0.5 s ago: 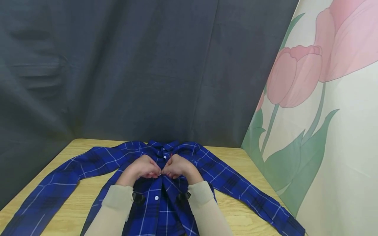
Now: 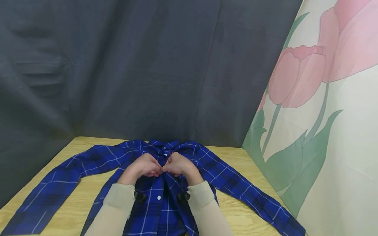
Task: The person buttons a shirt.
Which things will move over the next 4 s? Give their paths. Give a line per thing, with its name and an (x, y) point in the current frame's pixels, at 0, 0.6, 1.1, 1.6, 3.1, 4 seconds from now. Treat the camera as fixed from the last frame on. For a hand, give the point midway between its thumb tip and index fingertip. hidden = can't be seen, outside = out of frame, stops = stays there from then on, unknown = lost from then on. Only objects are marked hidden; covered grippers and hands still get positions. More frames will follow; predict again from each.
left hand: (166, 173) (166, 171) (165, 170) (166, 170) (164, 169) (145, 171)
right hand: (170, 172) (169, 172) (169, 170) (169, 171) (169, 169) (187, 167)

